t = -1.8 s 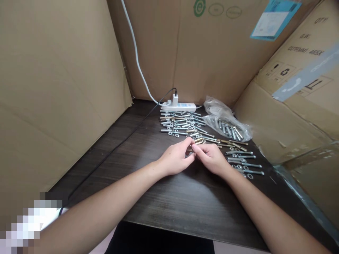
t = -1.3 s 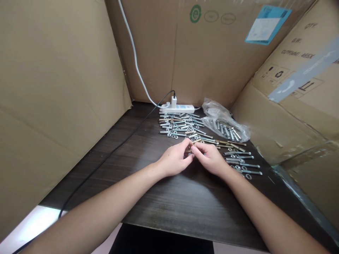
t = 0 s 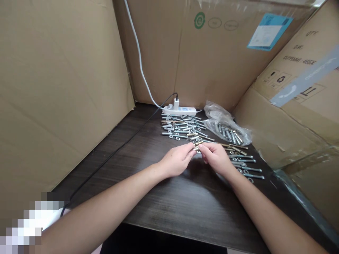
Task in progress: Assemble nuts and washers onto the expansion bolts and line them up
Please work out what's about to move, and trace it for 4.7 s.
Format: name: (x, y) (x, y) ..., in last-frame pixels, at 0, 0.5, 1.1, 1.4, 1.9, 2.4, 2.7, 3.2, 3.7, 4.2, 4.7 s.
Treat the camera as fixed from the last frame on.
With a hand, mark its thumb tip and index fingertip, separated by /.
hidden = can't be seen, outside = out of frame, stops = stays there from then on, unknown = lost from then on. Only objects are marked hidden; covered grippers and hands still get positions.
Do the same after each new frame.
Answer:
brass expansion bolt with nut: (197, 149) (201, 148) (203, 142) (240, 124) (236, 136) (233, 135) (233, 135) (233, 134) (227, 134) (223, 135) (223, 135)
brass expansion sleeve: hidden hidden hidden (199, 146) (199, 146) (199, 146) (199, 146) (199, 146) (199, 146) (192, 154) hidden
left hand: (196, 152)/(193, 157) (196, 154)/(194, 159) (195, 153)/(195, 154) (192, 156)/(194, 156) (192, 158)/(195, 157) (192, 159)/(195, 157) (193, 159)/(195, 157) (193, 160)/(195, 159) (192, 160)/(195, 161) (186, 156)/(190, 153) (190, 159)/(193, 158)
right hand: (199, 146)/(205, 158) (205, 142)/(213, 153) (200, 144)/(202, 148) (236, 130)/(237, 129) (230, 135)/(228, 133) (229, 136)/(228, 133) (231, 134)/(228, 132) (231, 134)/(228, 131) (227, 136)/(224, 135) (200, 152)/(196, 147) (197, 154)/(193, 154)

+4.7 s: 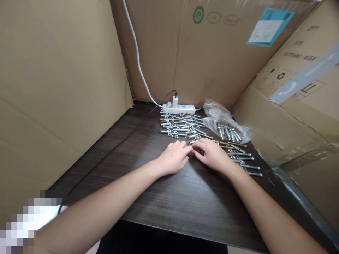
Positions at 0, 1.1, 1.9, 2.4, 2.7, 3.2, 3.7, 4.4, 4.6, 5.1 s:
left hand: (188, 157)/(191, 156) (190, 148)/(194, 145) (189, 152)/(194, 150) (189, 153)/(195, 152) stops
right hand: (195, 152)/(191, 152) (201, 149)/(200, 148) (200, 153)/(198, 151) (204, 150)/(202, 148) (208, 152)/(204, 149) (206, 151)/(204, 149) (198, 152)/(197, 152) (196, 154)/(193, 153) stops

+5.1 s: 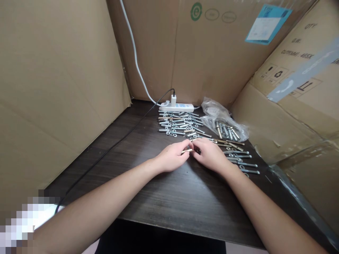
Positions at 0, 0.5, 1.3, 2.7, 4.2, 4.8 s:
brass expansion sleeve: (188, 150) (187, 150) (187, 150) (181, 138) (186, 140) (187, 143)
brass threaded bolt: hidden hidden hidden hidden (203, 143) (195, 145)
left hand: (188, 153)/(193, 152) (188, 153)/(193, 152) (188, 152)/(192, 151) (179, 142)/(181, 147) (184, 141)/(187, 145) (188, 144)/(189, 149)
right hand: (194, 151)/(193, 152) (193, 151)/(190, 149) (192, 149)/(190, 149) (200, 145)/(195, 145) (204, 148)/(204, 145) (196, 149)/(192, 147)

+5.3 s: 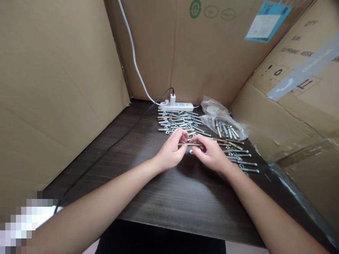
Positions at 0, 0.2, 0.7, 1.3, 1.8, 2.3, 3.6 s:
brass expansion sleeve: (183, 143) (187, 141) (193, 141) (193, 142) (196, 148) (192, 143) (184, 151)
brass threaded bolt: (192, 144) (194, 144) (197, 142) (196, 142) (198, 148) (193, 143) (184, 150)
left hand: (185, 145)/(188, 141) (188, 143)/(189, 141) (188, 140)/(187, 142) (189, 144)/(185, 149) (194, 148)/(185, 157) (193, 146)/(183, 154) (188, 138)/(180, 148)
right hand: (193, 149)/(190, 146) (194, 148)/(191, 147) (203, 144)/(202, 146) (202, 145)/(201, 149) (203, 142)/(202, 147) (195, 143)/(196, 151) (193, 152)/(194, 153)

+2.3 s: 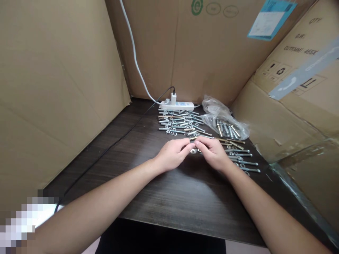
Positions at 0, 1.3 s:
brass expansion sleeve: (193, 142) (185, 150)
brass threaded bolt: (194, 142) (185, 149)
left hand: (194, 145)/(184, 153) (189, 138)/(181, 147)
right hand: (196, 142)/(197, 150) (194, 151)/(195, 152)

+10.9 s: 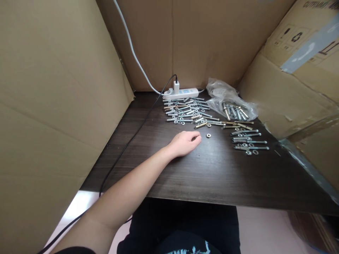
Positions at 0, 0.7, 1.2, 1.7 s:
brass expansion sleeve: hidden hidden (199, 126) (205, 132)
brass threaded bolt: hidden hidden (197, 125) (204, 132)
left hand: (201, 138)/(197, 145) (200, 136)/(198, 144) (191, 125)/(193, 132) (195, 130)/(192, 139)

